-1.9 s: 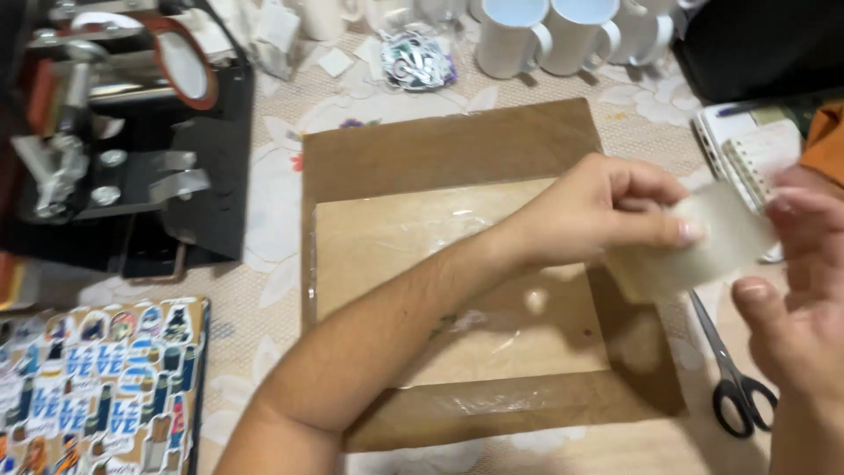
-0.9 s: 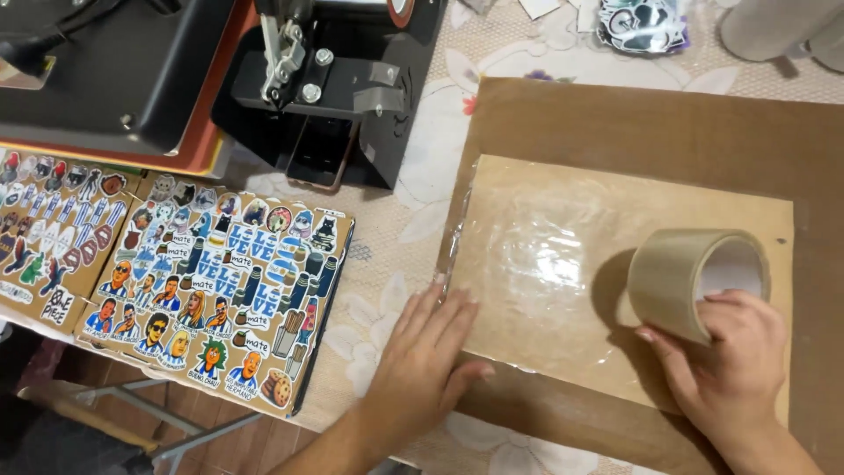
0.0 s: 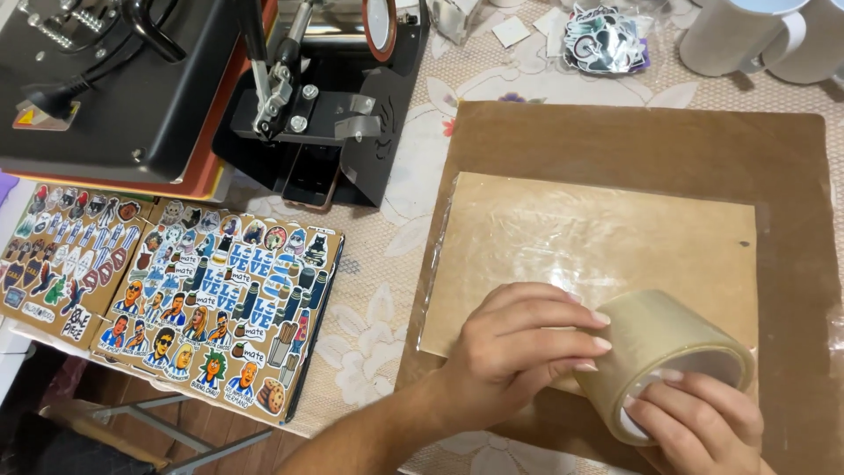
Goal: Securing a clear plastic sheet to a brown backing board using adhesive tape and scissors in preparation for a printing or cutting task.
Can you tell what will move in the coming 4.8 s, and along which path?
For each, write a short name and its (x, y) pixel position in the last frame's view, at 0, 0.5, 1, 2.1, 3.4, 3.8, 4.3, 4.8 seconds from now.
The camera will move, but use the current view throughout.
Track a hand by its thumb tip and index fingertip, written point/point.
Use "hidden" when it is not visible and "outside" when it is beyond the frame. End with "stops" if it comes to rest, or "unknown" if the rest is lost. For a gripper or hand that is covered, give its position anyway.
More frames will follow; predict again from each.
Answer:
roll of clear packing tape: (663, 365) (663, 374) (658, 374) (645, 361) (784, 311) (797, 284) (671, 332) (656, 352)
left hand: (591, 354)/(600, 348) (580, 349)/(585, 321) (566, 332)/(568, 341) (537, 336)/(554, 341) (660, 246)/(649, 261) (596, 314)/(584, 322) (607, 340)/(604, 293) (594, 346)/(577, 328)
right hand: (644, 403)/(636, 395) (661, 421)/(633, 407) (655, 419)/(631, 404) (627, 415)/(630, 397) (794, 389)/(777, 370) (751, 369)/(813, 358) (626, 397)/(673, 384) (621, 415)/(669, 405)

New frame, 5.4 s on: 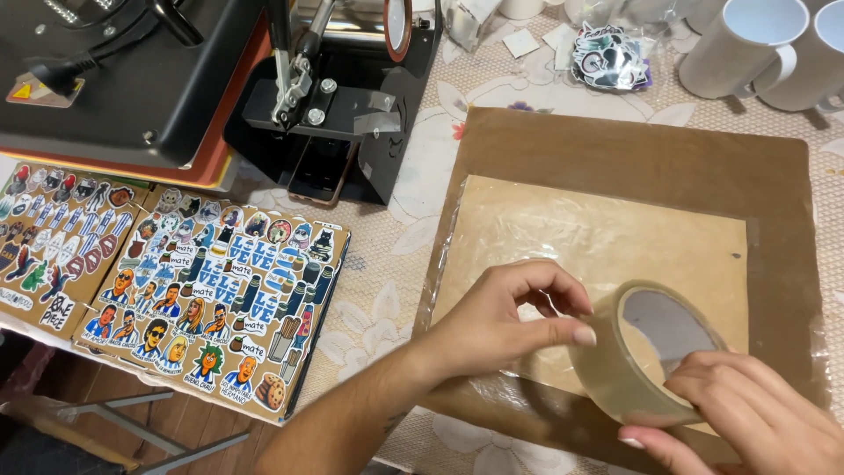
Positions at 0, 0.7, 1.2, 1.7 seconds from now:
roll of clear packing tape: (649, 354) (644, 376) (753, 406) outside
left hand: (594, 336)/(587, 315) (521, 322)/(518, 322) (392, 290)/(384, 287) (417, 282)/(417, 283)
right hand: (616, 413)/(666, 397) (684, 403)/(677, 351) unknown

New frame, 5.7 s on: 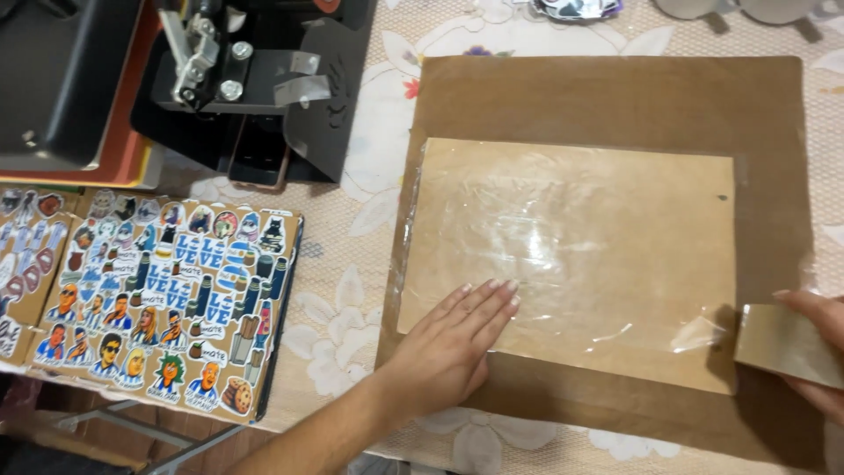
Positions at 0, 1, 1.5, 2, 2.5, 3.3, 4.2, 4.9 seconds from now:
roll of clear packing tape: (794, 346) (814, 359) (839, 357) outside outside outside outside outside
black-handled scissors: outside outside outside outside outside (758, 451) outside outside
left hand: (480, 354)/(515, 303) (628, 415)/(686, 344) (650, 424)/(693, 346) outside outside outside outside outside
right hand: (781, 371)/(782, 296) outside/(837, 317) outside outside outside (727, 466)/(734, 457) (788, 400)/outside outside

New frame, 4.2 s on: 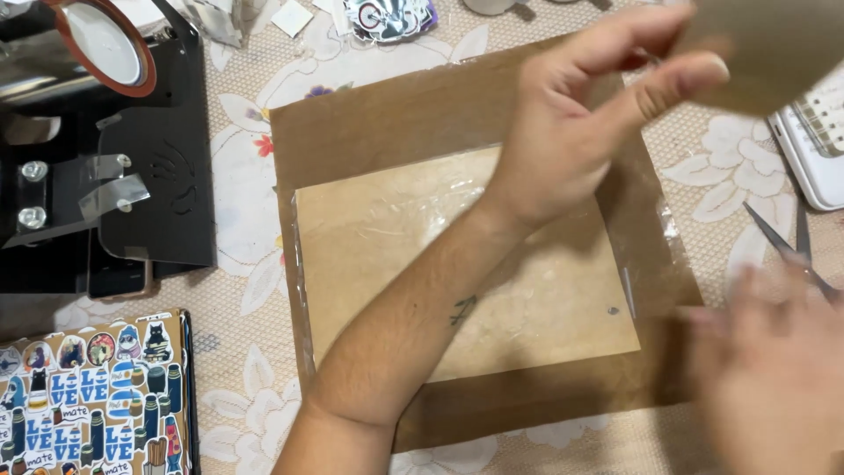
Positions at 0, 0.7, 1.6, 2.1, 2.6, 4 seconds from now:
roll of clear packing tape: (765, 53) (668, 128) hidden hidden hidden (663, 151)
black-handled scissors: (803, 261) (816, 305) stops
left hand: (695, 82)/(704, 25) (667, 124)/(658, 124) (477, 458)/(471, 365) (482, 438)/(477, 361) (467, 417)/(479, 362) (436, 443)/(443, 427)
right hand: (675, 326)/(717, 274) (705, 268)/(817, 158) unknown

